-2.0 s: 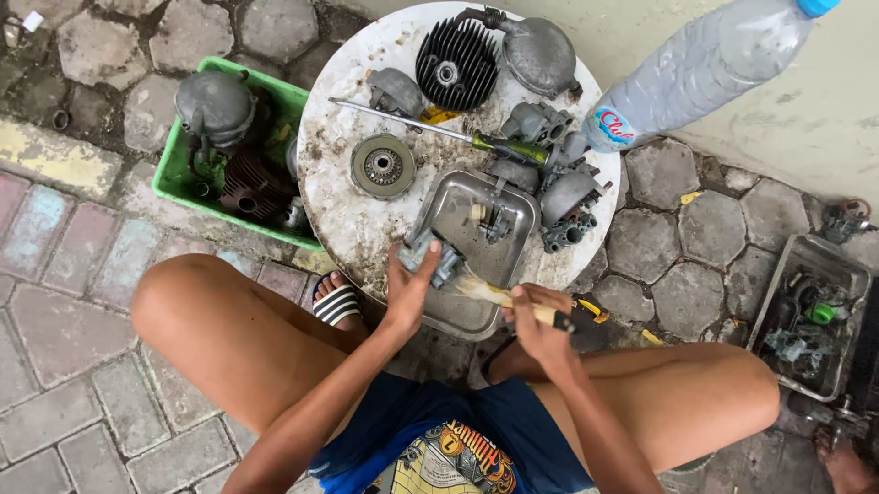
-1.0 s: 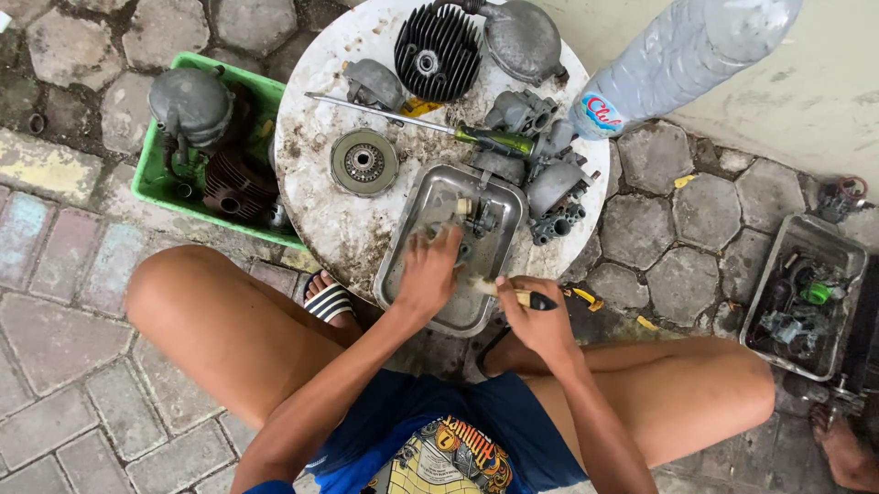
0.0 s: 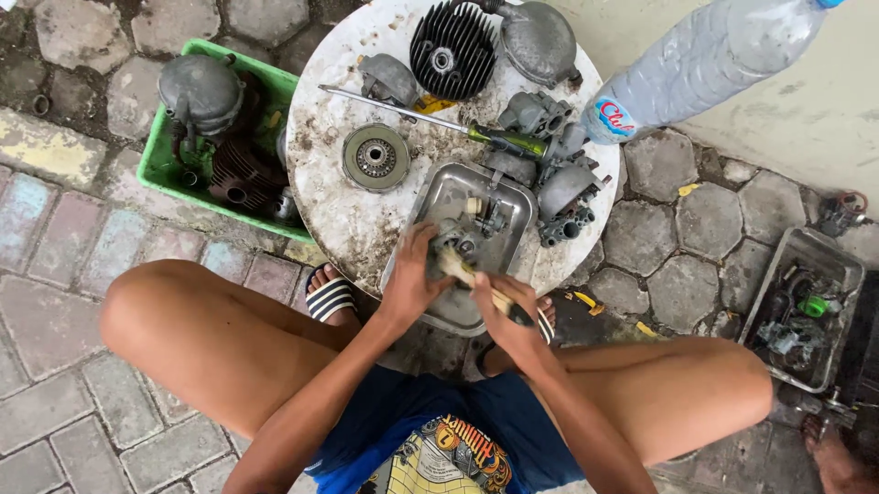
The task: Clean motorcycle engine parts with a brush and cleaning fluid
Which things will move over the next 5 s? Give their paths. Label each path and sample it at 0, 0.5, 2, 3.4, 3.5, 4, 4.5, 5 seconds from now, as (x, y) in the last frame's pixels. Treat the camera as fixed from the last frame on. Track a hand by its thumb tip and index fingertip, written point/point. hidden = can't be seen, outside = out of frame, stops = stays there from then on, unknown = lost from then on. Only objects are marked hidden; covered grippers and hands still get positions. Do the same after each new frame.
wooden paintbrush with black handle tip: (488, 290) (475, 274) (436, 308) (482, 297) (489, 291) (488, 281) (492, 279) (503, 271)
left hand: (454, 273)/(436, 229) (459, 271)/(429, 228) (412, 267)/(427, 222) (427, 255)/(442, 230) stops
right hand: (476, 277)/(470, 291) (468, 268)/(466, 282) (434, 297)/(437, 289) (478, 282)/(469, 291) (489, 278)/(475, 285) (483, 265)/(472, 277) (492, 266)/(483, 287) (502, 255)/(486, 277)

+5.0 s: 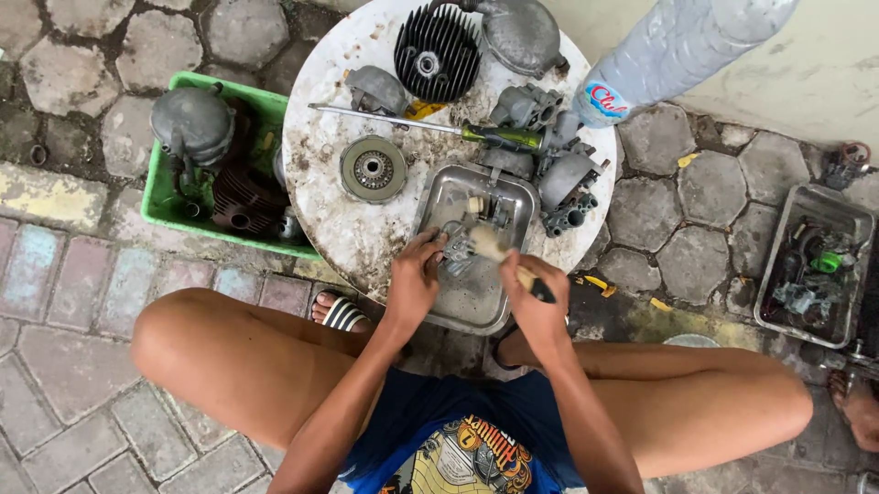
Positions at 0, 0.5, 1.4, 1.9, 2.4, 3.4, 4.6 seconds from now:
wooden paintbrush with black handle tip: (514, 266) (514, 306) (503, 255) (477, 242) (459, 225) (445, 287) (456, 321)
left hand: (438, 256)/(446, 235) (480, 266)/(450, 217) (472, 265)/(439, 223) (461, 271)/(424, 235) (460, 268)/(418, 231) (437, 290)/(420, 228) (411, 257)/(424, 225)
right hand: (511, 251)/(497, 275) (509, 294)/(495, 317) (502, 245)/(486, 251) (470, 226)/(464, 253) (444, 216)/(456, 249) (435, 282)/(446, 279) (449, 317)/(450, 307)

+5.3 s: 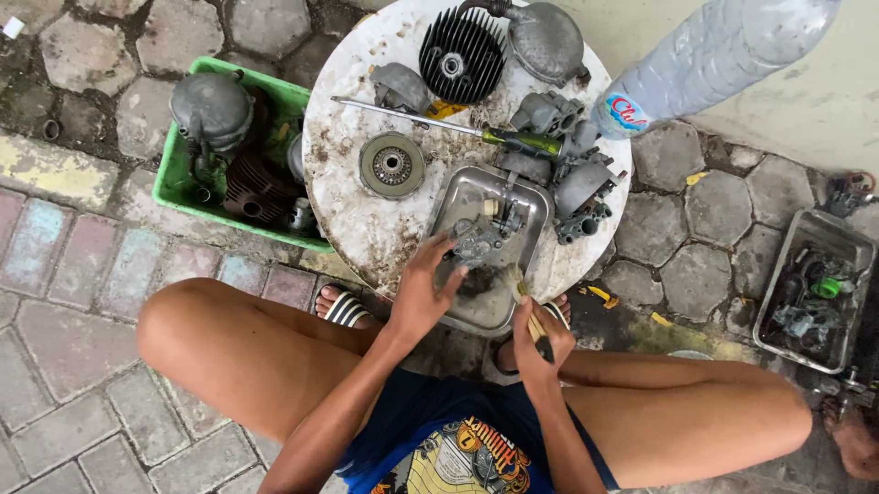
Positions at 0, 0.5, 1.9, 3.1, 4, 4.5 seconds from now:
wooden paintbrush with black handle tip: (530, 314) (536, 297) (529, 297) (521, 279) (525, 272) (528, 268)
left hand: (463, 264)/(456, 236) (478, 265)/(466, 226) (473, 254)/(454, 228) (460, 246)/(446, 229) stops
right hand: (522, 302)/(520, 302) (528, 291)/(517, 321) (523, 280)/(507, 309) (522, 269)/(504, 305) (524, 267)/(509, 304) (534, 262)/(514, 280)

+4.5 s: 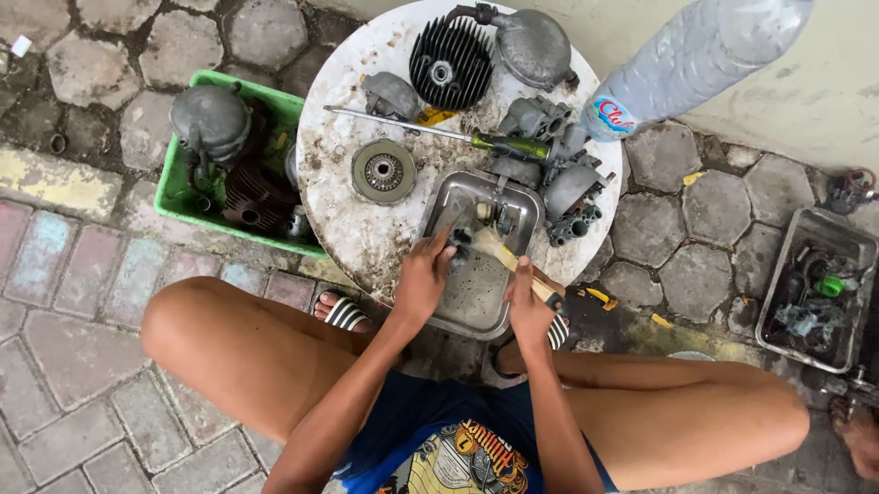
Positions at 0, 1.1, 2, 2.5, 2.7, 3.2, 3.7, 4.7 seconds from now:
wooden paintbrush with black handle tip: (518, 269) (491, 264) (485, 268) (508, 290) (506, 283) (500, 287) (499, 283) (526, 288)
left hand: (447, 247)/(443, 223) (453, 257)/(444, 227) (469, 263)/(445, 230) (463, 264)/(442, 227) (462, 262)/(443, 227) (462, 260)/(446, 222) (464, 262)/(448, 224) (457, 270)/(452, 225)
right hand: (523, 263)/(504, 282) (487, 258)/(478, 258) (480, 271)/(490, 268) (500, 286)/(497, 275) (489, 282)/(483, 261) (491, 288)/(484, 264) (483, 278)/(477, 271) (505, 281)/(502, 276)

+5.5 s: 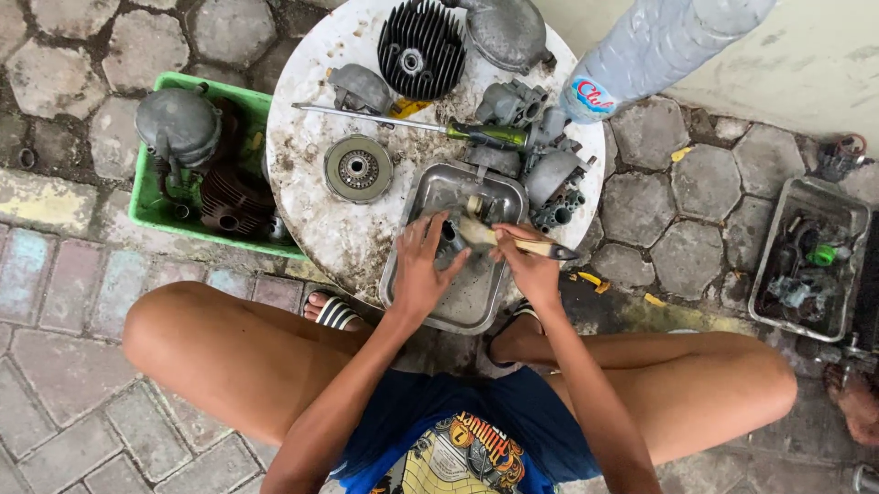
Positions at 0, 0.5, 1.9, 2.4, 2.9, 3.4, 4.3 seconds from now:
small grey carburetor body: (452, 237) (454, 235) (442, 220) (436, 222) stops
wooden paintbrush with black handle tip: (516, 243) (511, 228) (505, 220) (493, 274) (494, 256) (487, 239) (484, 242)
left hand: (469, 249)/(446, 212) (470, 248)/(447, 211) (438, 212)/(436, 198) (460, 257)/(436, 197) (445, 250)/(433, 201) stops
right hand: (500, 235)/(493, 229) (492, 220)/(487, 213) (487, 206)/(481, 198) (473, 260)/(466, 255) (478, 244)/(468, 239) (482, 234)/(474, 234) (462, 237)/(456, 236)

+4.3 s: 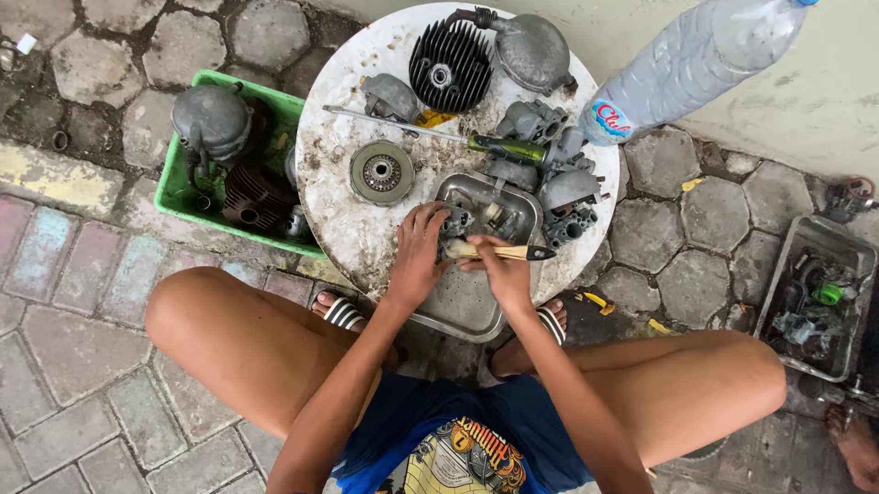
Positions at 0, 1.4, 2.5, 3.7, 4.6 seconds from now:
wooden paintbrush with black handle tip: (499, 251) (490, 262) (530, 273) (535, 265) (503, 280)
left hand: (454, 254)/(449, 214) (458, 255)/(448, 214) (465, 257)/(451, 219) (475, 233)/(439, 226) (446, 262)/(421, 226)
right hand: (478, 245)/(472, 244) (466, 251)/(472, 252) (520, 260)/(521, 288) (521, 251)/(505, 266) (482, 258)/(485, 284)

